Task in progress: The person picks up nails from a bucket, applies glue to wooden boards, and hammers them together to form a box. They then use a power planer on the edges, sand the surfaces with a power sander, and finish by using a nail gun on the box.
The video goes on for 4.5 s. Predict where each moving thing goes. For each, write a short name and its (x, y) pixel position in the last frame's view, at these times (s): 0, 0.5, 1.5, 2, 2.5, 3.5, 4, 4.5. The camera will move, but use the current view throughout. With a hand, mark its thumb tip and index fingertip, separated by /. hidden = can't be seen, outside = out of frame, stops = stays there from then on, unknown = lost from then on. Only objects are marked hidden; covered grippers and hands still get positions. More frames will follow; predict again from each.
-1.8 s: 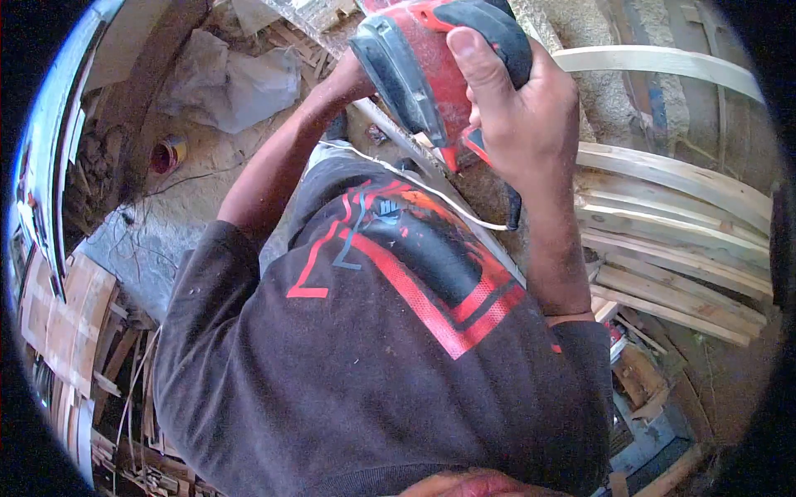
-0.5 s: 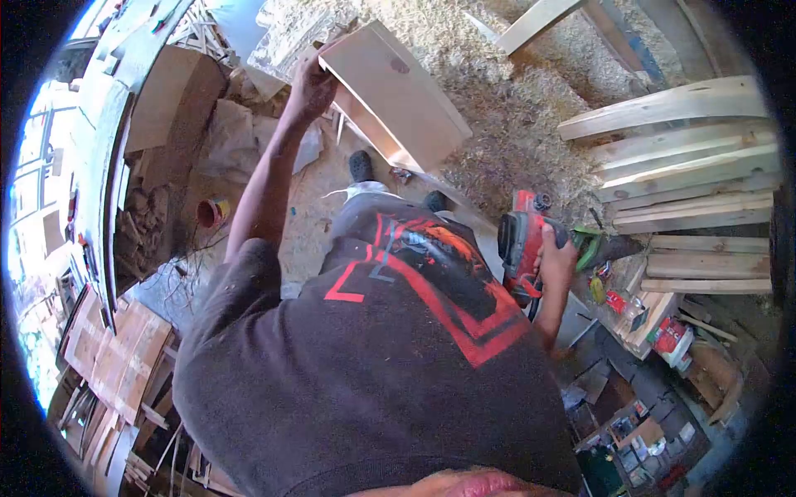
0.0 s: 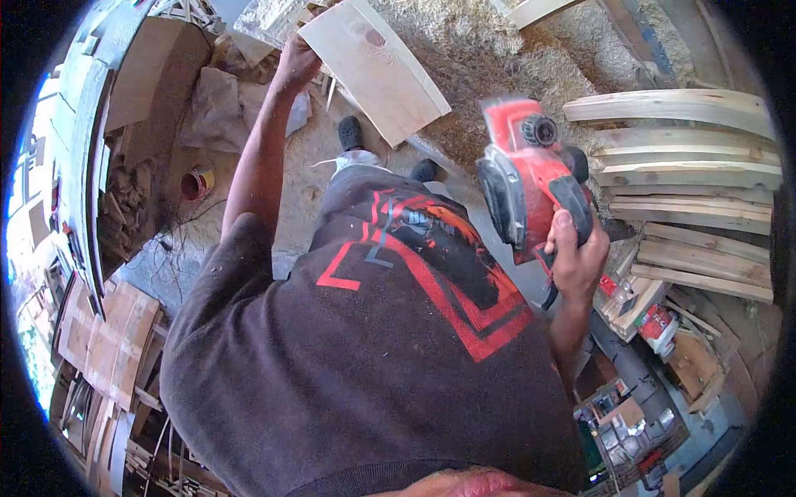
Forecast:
red and black power planer: (535, 186) (467, 139) (337, 11) (450, 53) (552, 218) (509, 162) (433, 66) (466, 75)
small open wooden box: (373, 72) (370, 74) (380, 97) (367, 75) (397, 54) (383, 75) (373, 76) (383, 77)
left hand: (336, 35)/(342, 18) (339, 43)/(344, 27) (339, 44)/(344, 35) (333, 63)/(318, 35) (347, 17)/(352, 4) (343, 49)/(349, 36) (350, 48)/(354, 27) (348, 50)/(354, 36)
right hand: (559, 210)/(555, 213) (498, 168)/(510, 166) outside (496, 29)/(491, 50) (577, 208)/(569, 218) (543, 196)/(546, 191) (462, 61)/(480, 67) (510, 67)/(517, 90)

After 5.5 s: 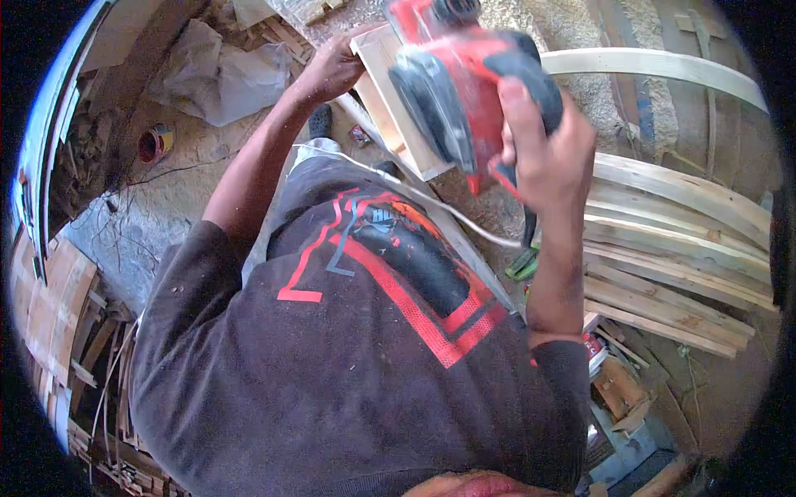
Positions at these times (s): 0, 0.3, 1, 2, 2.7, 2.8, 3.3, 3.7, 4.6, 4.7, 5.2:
red and black power planer: (470, 87) (515, 115) (521, 198) (553, 225) (498, 146) (490, 117) (504, 104) (533, 235) (475, 76) (470, 67) (475, 84)
small open wooden box: (396, 106) (403, 99) (408, 91) (414, 92) (400, 91) (396, 94) (396, 105) (415, 92) (401, 110) (402, 116) (410, 123)
right hand: (504, 87)/(507, 91) (566, 119)/(551, 125) (547, 236)/(545, 227) (589, 251)/(575, 245) (530, 182)/(531, 180) (524, 149)/(528, 150) (553, 112)/(542, 116) (567, 263)/(554, 260) (510, 82)/(517, 90) (499, 57)/(512, 65) (528, 72)/(526, 88)

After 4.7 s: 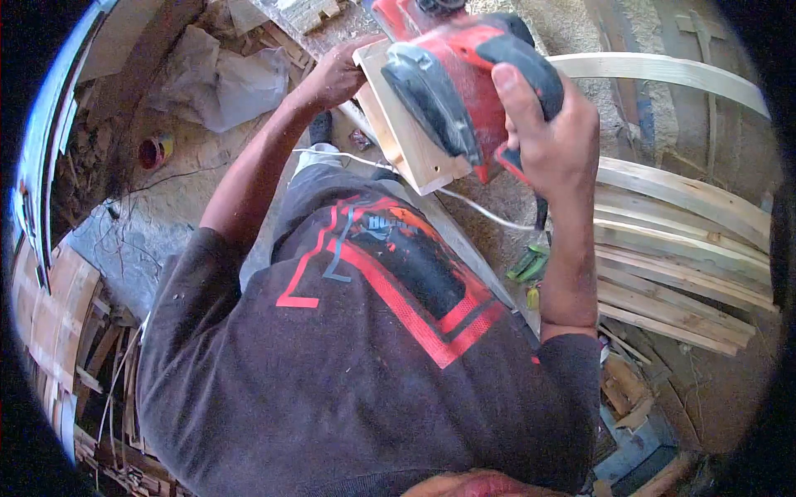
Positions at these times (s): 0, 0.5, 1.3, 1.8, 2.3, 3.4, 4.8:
red and black power planer: (466, 84) (471, 103) (543, 255) (507, 219) (475, 147) (508, 223) (562, 218)
small open wooden box: (400, 127) (409, 135) (408, 87) (426, 81) (398, 59) (421, 71) (435, 87)
left hand: (385, 68)/(396, 51) (385, 63)/(393, 55) (312, 69)/(336, 66) (429, 14)/(434, 11) (434, 16)/(439, 13) (383, 31)/(391, 16) (376, 54)/(371, 36)
right hand: (496, 75)/(510, 80) (525, 93)/(523, 104) (572, 268)/(562, 269) (535, 266)/(536, 251) (511, 182)/(515, 179) (530, 262)/(533, 245) (605, 237)/(585, 237)

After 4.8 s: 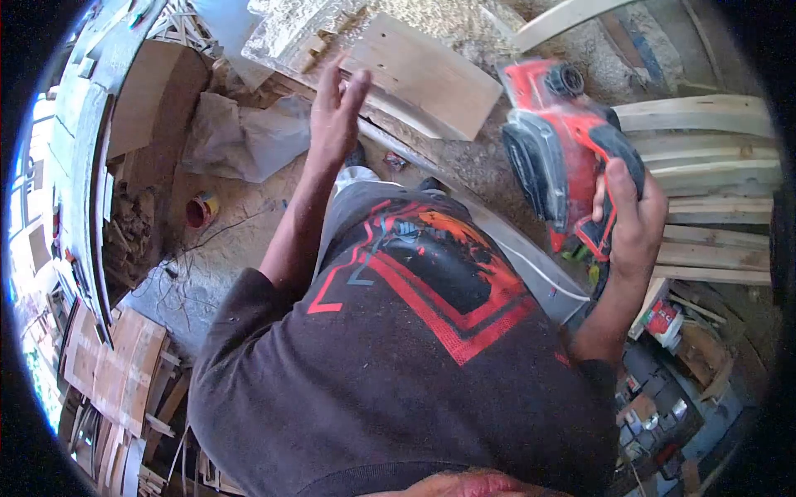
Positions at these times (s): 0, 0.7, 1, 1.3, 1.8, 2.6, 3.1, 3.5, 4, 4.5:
red and black power planer: (566, 155) (528, 130) (487, 80) (421, 29) (493, 114) (458, 130) (380, 46) (360, 15) (468, 45) (531, 159)
small open wooden box: (417, 80) (406, 77) (400, 77) (406, 98) (396, 70) (396, 57) (395, 56) (394, 56) (393, 55) (414, 73)
left hand: (352, 67)/(348, 55) (343, 53)/(356, 43) (342, 54)/(360, 43) (339, 52)/(357, 43) (348, 60)/(354, 47) (391, 87)/(359, 41) (385, 81)/(364, 45) (384, 74)/(368, 43) (355, 60)/(345, 29) (364, 7)/(388, 13)
right hand: (613, 157)/(600, 169) (570, 142)/(566, 142) (522, 73)/(526, 83) outside/(453, 16) (526, 111)/(529, 123) (492, 146)/(502, 144) (388, 31)/(419, 43) (365, 0)/(401, 12) (507, 38)/(506, 59) (572, 187)/(565, 188)

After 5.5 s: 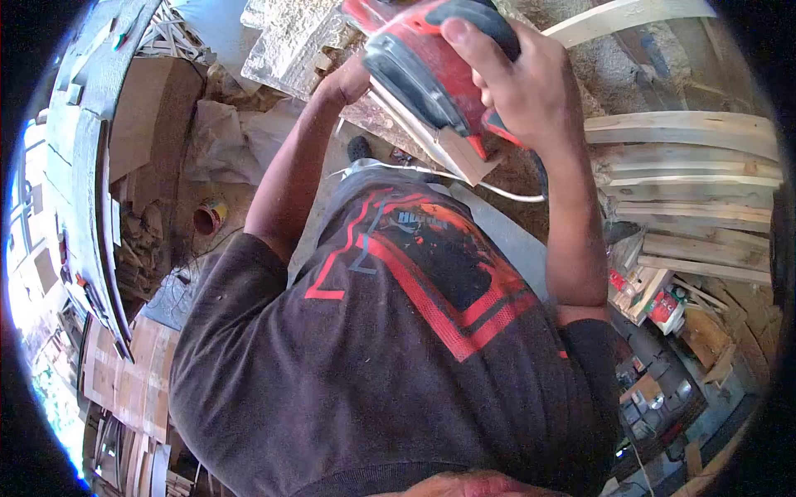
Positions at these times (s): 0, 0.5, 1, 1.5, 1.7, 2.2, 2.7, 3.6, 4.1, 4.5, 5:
red and black power planer: (435, 62) (507, 198) (466, 157) (408, 77) (498, 121) (559, 226) (556, 142) stops
small open wooden box: (435, 134) (432, 98) (406, 85) (422, 141) (412, 114) (459, 109) (447, 109) (336, 87) (357, 210) (361, 296) (321, 381)
left hand: (394, 69)/(406, 56) (418, 81)/(427, 39) (414, 84)/(428, 41) (418, 66)/(431, 45) (382, 65)/(388, 39) (450, 130)/(463, 117) (492, 141)/(517, 101) (207, 88)/(244, 62) (301, 227)/(283, 193) (318, 325)/(305, 311) (301, 394)/(288, 390)
right hand: (450, 35)/(472, 51) (540, 244)/(548, 226) (499, 180)/(512, 170) (430, 33)/(451, 67) (572, 115)/(547, 128) (584, 212)/(574, 217) (578, 125)/(566, 135) (389, 82)/(361, 86) (412, 190)/(429, 172) (434, 295)/(430, 268) (339, 420)/(311, 387)

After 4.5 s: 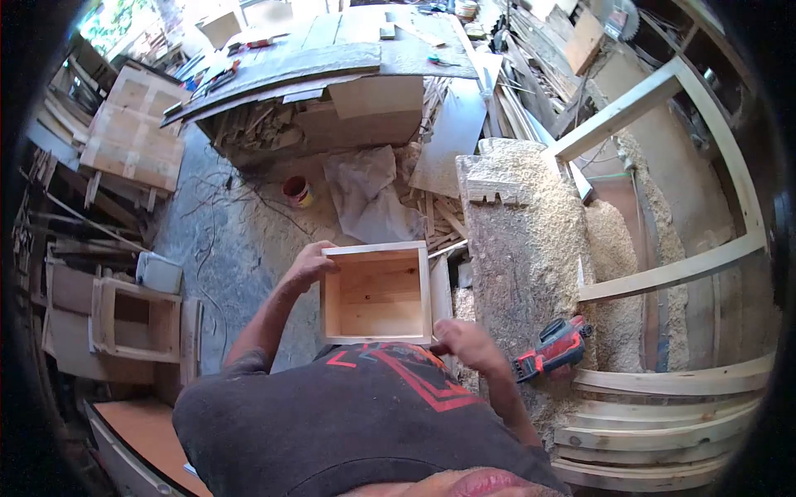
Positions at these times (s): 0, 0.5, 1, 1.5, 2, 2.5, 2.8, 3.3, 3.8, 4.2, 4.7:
small open wooden box: (376, 293) (248, 304) (169, 285) (159, 234) (126, 205) (118, 171) (119, 151) (133, 112) (159, 96) (174, 72) (201, 44)
left hand: (336, 267)/(340, 254) (218, 290)/(221, 274) (146, 287)/(142, 280) (145, 243)/(142, 238) (134, 197)/(142, 191) (119, 167)/(125, 164) (124, 144)/(129, 141) (126, 120)/(129, 117) (148, 96)/(154, 97) (169, 64)/(175, 64) (196, 34)/(203, 39)
right hand: (438, 322)/(442, 319) (232, 320)/(256, 284) (133, 238)/(137, 220) (132, 186)/(139, 181) (116, 199)/(117, 196) (110, 181)/(110, 164) (117, 154)/(120, 140) (128, 114)/(138, 103) (115, 95)/(121, 87) (169, 72)/(175, 70) (192, 42)/(200, 43)

